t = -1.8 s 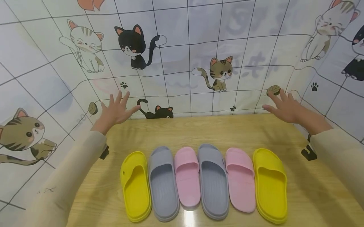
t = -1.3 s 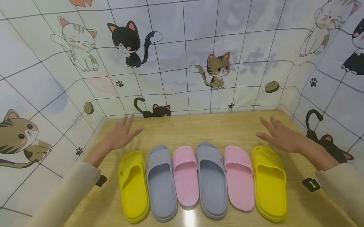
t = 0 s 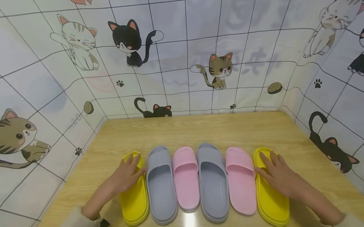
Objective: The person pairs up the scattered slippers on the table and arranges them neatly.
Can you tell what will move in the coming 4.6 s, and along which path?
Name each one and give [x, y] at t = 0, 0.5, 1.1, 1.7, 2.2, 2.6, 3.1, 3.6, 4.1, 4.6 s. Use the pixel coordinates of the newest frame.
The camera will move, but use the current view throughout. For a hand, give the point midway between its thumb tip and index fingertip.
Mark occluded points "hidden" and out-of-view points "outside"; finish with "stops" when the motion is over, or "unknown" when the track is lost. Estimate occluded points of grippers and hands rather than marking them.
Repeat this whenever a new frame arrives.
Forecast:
yellow slipper: [134, 187] [134, 182] [134, 170] [134, 159] [134, 157] [134, 157] [135, 157] [135, 154] [135, 150] [135, 148]
yellow slipper: [272, 183] [271, 178] [268, 162] [265, 152] [265, 151] [264, 151] [264, 151] [263, 148] [263, 144] [263, 139]
left hand: [145, 161] [145, 158] [145, 148] [145, 139] [146, 143] [144, 157] [144, 162] [145, 157] [145, 152] [145, 149]

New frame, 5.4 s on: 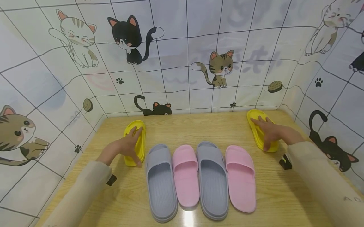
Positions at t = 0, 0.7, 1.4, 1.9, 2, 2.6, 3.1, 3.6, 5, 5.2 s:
yellow slipper: [135, 143] [135, 142] [135, 141] [135, 140] [135, 140] [139, 135] [141, 133] [143, 132] [157, 130] [159, 130]

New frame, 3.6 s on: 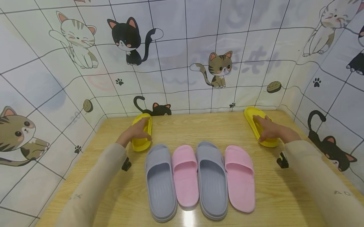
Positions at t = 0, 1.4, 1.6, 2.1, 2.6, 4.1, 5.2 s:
yellow slipper: [142, 132] [157, 130] [158, 130] [163, 130] [166, 130] [180, 130] [189, 129]
left hand: [153, 127] [168, 126] [170, 126] [174, 125] [178, 125] [192, 125] [201, 124]

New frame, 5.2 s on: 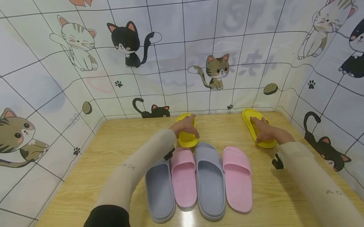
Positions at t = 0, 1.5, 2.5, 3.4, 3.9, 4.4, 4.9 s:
yellow slipper: [187, 131] [200, 130] [206, 130] [212, 130] [216, 130] [221, 131] [224, 132]
left hand: [200, 125] [212, 125] [219, 125] [226, 125] [230, 125] [236, 127] [235, 127]

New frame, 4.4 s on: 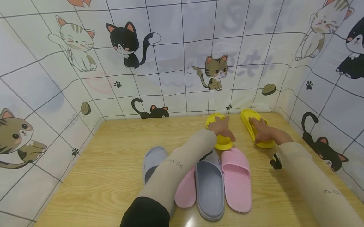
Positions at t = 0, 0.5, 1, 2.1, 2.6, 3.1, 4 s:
yellow slipper: [220, 132] [223, 132] [226, 132] [239, 130] stops
left hand: [235, 127] [234, 128] [230, 127] [245, 127] [244, 129] [244, 128] [204, 125]
right hand: [255, 131] [255, 131] [255, 131] [255, 130] [255, 128] [252, 121] [236, 154]

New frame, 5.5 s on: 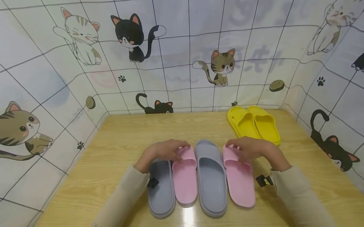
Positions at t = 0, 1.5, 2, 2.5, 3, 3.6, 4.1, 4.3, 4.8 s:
pink slipper: [184, 173] [183, 161] [183, 161] [183, 161] [183, 160] [182, 155] [182, 152] stops
pink slipper: [239, 175] [234, 158] [233, 158] [233, 158] [232, 154] [229, 150] [228, 149] stops
left hand: [189, 155] [187, 145] [188, 145] [190, 164] [192, 177] [191, 172] [191, 168] [191, 167] [192, 164]
right hand: [235, 156] [233, 143] [231, 144] [230, 163] [233, 169] [232, 164] [230, 162] [230, 162] [229, 159]

